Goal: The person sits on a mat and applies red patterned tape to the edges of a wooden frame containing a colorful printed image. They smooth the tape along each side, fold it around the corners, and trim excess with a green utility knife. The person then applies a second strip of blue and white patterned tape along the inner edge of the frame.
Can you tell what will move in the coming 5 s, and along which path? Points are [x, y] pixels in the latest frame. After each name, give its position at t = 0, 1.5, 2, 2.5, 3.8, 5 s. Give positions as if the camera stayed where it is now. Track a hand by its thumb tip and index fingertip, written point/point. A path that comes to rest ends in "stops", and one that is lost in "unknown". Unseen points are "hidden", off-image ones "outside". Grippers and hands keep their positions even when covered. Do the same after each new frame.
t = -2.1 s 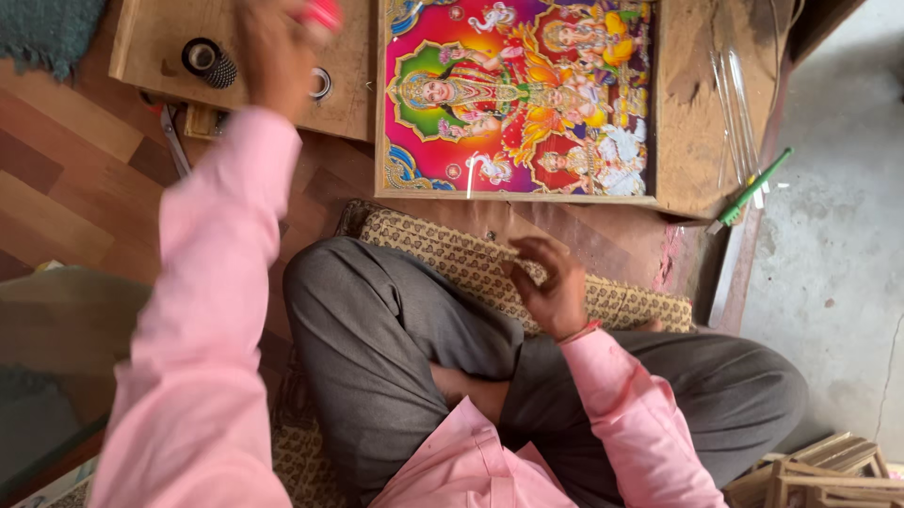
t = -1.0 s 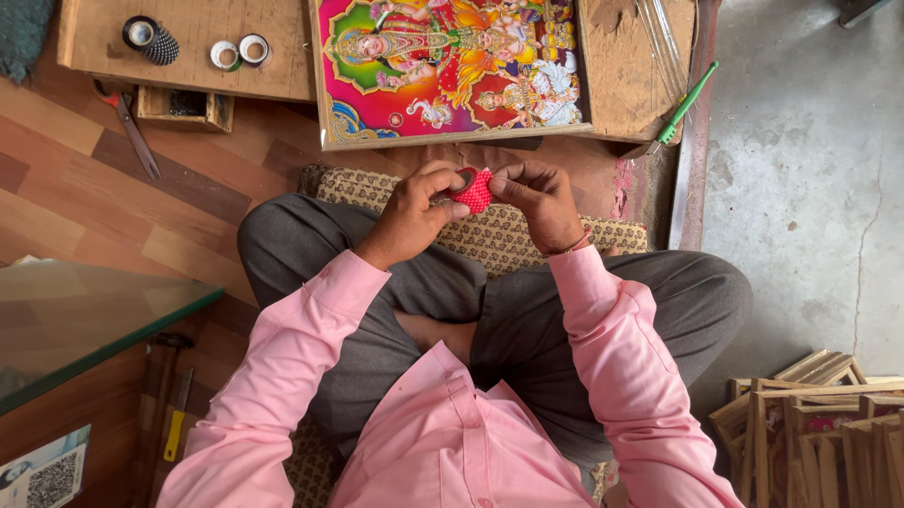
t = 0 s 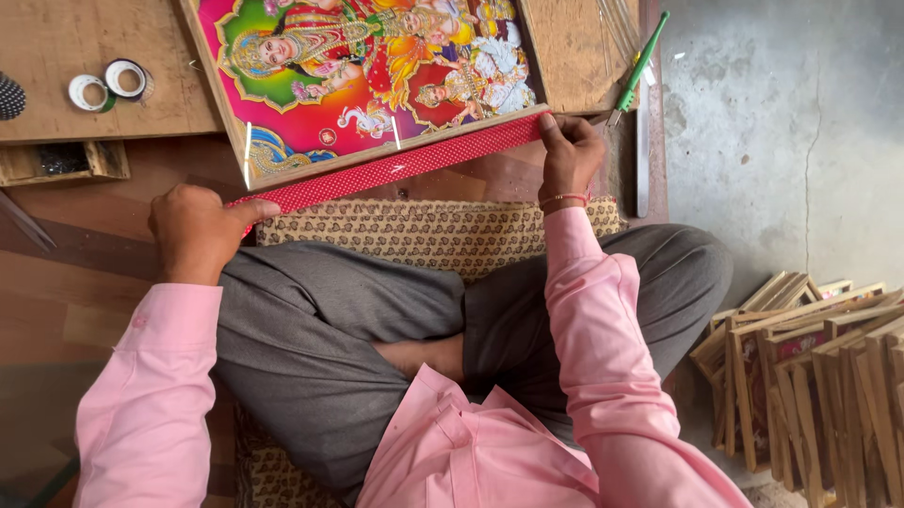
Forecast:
red polka-dot tape roll: [246, 220] [225, 230] [243, 187] [249, 182] [235, 177] [221, 177]
left hand: [272, 209]/[216, 227] [253, 201]/[239, 195] [263, 162]/[250, 157] [270, 155]/[256, 150] [266, 149]/[256, 144] [251, 153]/[239, 149]
right hand: [547, 117]/[550, 123] [553, 110]/[553, 122] [579, 97]/[582, 111] [584, 98]/[589, 114] [579, 100]/[587, 98] [368, 183]/[383, 105]

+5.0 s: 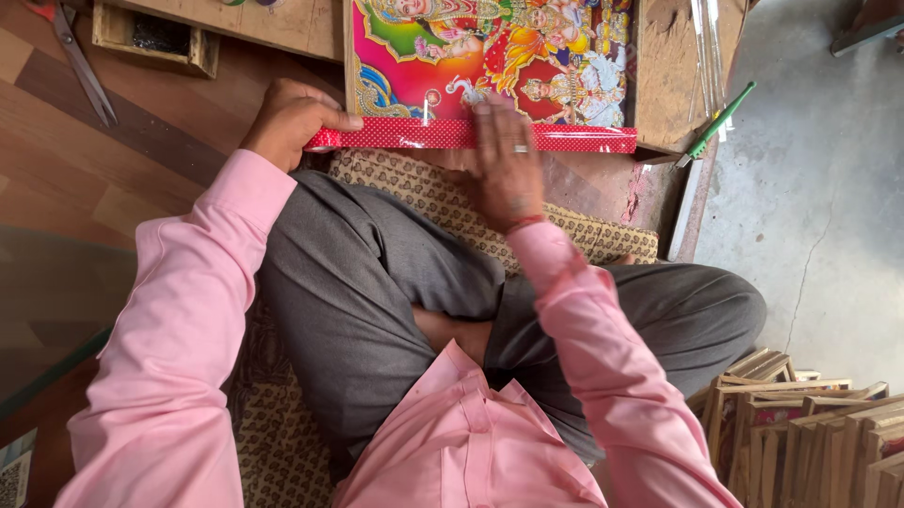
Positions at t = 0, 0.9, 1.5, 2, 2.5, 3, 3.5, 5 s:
red polka-dot tape roll: [319, 140] [400, 145] [407, 136] hidden hidden hidden hidden [402, 160]
wooden framed deity picture: [490, 49] [520, 58] [524, 51] [516, 53] [492, 41] [481, 29] [490, 21] [537, 29]
left hand: [353, 123]/[342, 117] [407, 139]/[391, 99] [396, 136]/[387, 89] [400, 134]/[382, 85] [406, 120]/[378, 78] [400, 122]/[378, 90] [383, 105]/[385, 66] [405, 57]/[387, 54]
right hand: [450, 173]/[486, 104] [593, 123]/[624, 93] [591, 139]/[622, 101] [608, 129]/[616, 95] [523, 129]/[563, 58] [468, 126]/[492, 43] [399, 124]/[421, 38] [550, 142]/[525, 129]

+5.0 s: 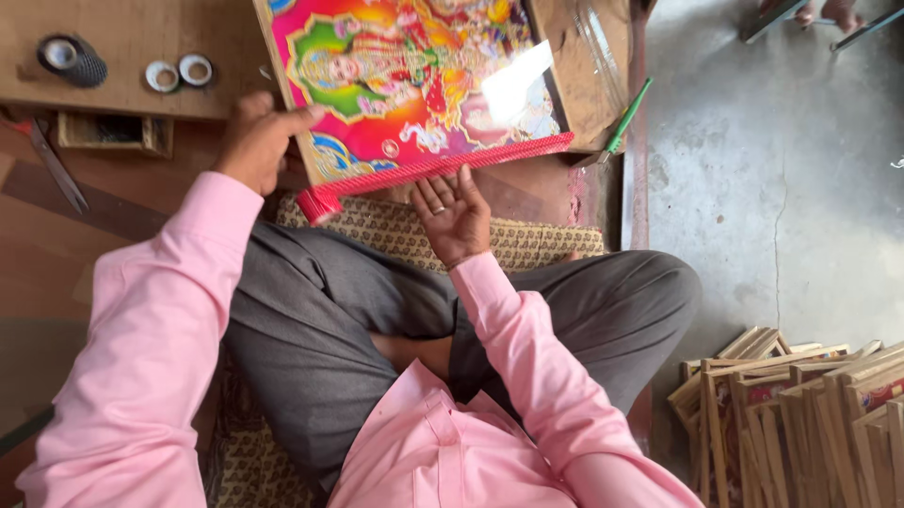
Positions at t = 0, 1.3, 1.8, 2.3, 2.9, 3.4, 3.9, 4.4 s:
red polka-dot tape roll: [318, 206] [723, 127] [699, 143] [704, 150] stops
wooden framed deity picture: [414, 73] [412, 145] [471, 157] [498, 168] [494, 177] [479, 187] [483, 179] [491, 205]
left hand: [313, 112]/[297, 112] [423, 180]/[417, 164] [446, 182]/[418, 170] [469, 166]/[498, 132] [359, 143]/[377, 104] [338, 130]/[347, 103] [322, 125]/[323, 108] [524, 203]/[558, 167]
right hand: [466, 172]/[446, 163] [503, 173]/[471, 124] [526, 174]/[513, 139] [519, 165]/[536, 95] [517, 183]/[522, 143] [514, 182]/[519, 150] [508, 164]/[521, 145] [742, 158]/[777, 135]

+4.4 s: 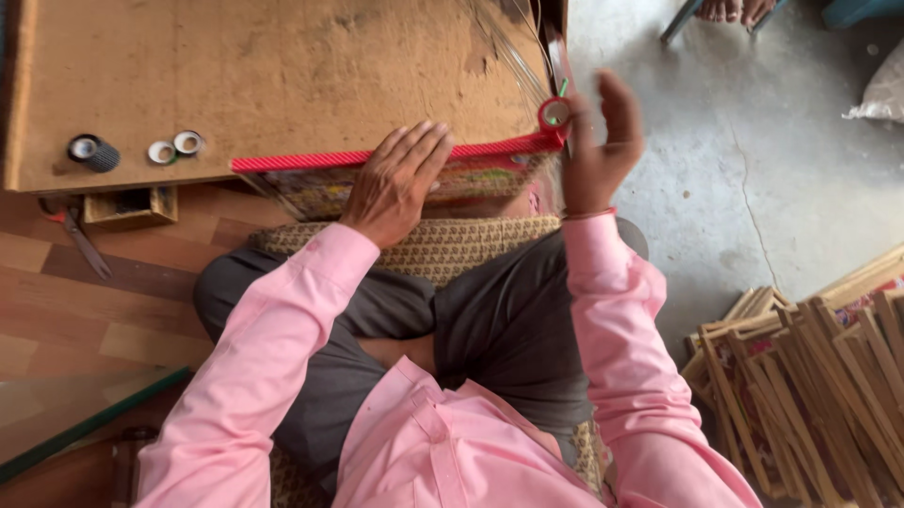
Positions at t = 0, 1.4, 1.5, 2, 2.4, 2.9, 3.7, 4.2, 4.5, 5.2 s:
red polka-dot tape roll: [557, 114] [569, 151] [565, 149] [563, 153] [563, 143] [551, 140] [551, 140] [551, 140] [589, 98] [486, 202]
wooden framed deity picture: [403, 181] [438, 151] [429, 151] [371, 168] [376, 163] [339, 169] [316, 176] [304, 166] [254, 119] [299, 75]
left hand: [430, 176]/[445, 140] [548, 164]/[548, 141] [548, 159]/[542, 144] [526, 151]/[519, 146] [356, 166]/[346, 150] [334, 165]/[323, 123] [247, 148]/[248, 127] [248, 144]/[226, 132] [236, 158]/[222, 149] [295, 158]/[305, 167]
right hand: [576, 101]/[598, 79] [583, 132]/[572, 139] [580, 131]/[569, 138] [554, 131]/[587, 130] [551, 128]/[585, 123] [453, 154]/[469, 108] [481, 146]/[487, 117] [425, 154]/[432, 132] [439, 100]/[445, 77] [472, 135]/[461, 140]

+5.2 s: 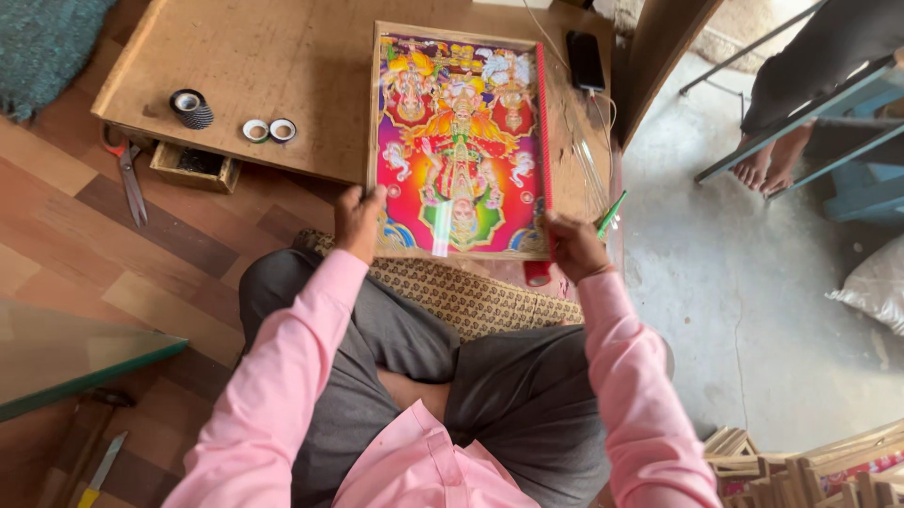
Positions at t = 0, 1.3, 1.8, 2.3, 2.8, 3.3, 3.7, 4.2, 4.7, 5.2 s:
red polka-dot tape roll: [537, 272] [502, 265] [466, 267] [347, 245] [339, 253] [349, 243] [351, 241] [354, 240] [353, 240] [346, 243]
wooden framed deity picture: [459, 143] [472, 161] [479, 168] [477, 181] stops
left hand: [380, 188]/[384, 197] [508, 291]/[505, 269] [482, 284]/[471, 270] [369, 248]/[338, 248] [358, 244]/[349, 229] [370, 229]/[364, 225] stops
right hand: [552, 213]/[539, 213] [520, 227]/[506, 229] [523, 225]/[513, 230] [522, 231]/[510, 235] [517, 257]/[519, 242] [526, 252]/[532, 248] [527, 253]/[533, 250] [528, 254]/[534, 254] [528, 254]/[535, 252] [528, 238]/[532, 236]

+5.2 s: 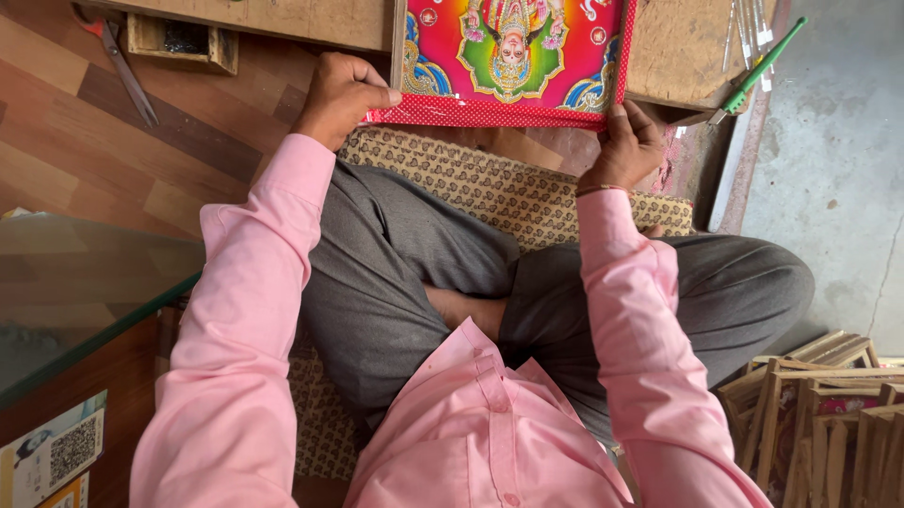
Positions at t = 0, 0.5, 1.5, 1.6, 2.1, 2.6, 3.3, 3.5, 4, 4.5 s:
red polka-dot tape roll: [369, 114] [379, 119] [481, 184] [502, 187] [789, 395] outside outside outside outside outside
wooden framed deity picture: [511, 48] [511, 48] [634, 11] [647, 27] outside [574, 67] [694, 153] [745, 213] [733, 197] [724, 188]
left hand: [396, 95]/[387, 95] [398, 98]/[396, 100] [498, 147]/[499, 148] [499, 142]/[498, 139] [458, 9]/outside [515, 113]/[518, 96] [725, 146]/[746, 84] [789, 43]/[805, 25] outside [798, 5]/outside
right hand: [620, 101]/[627, 96] [418, 97]/[446, 101] [583, 120]/[592, 100] [599, 122]/[607, 102] [769, 268]/[773, 229] [786, 167]/[737, 109] [793, 93]/[756, 33] [784, 98]/[764, 33] outside outside

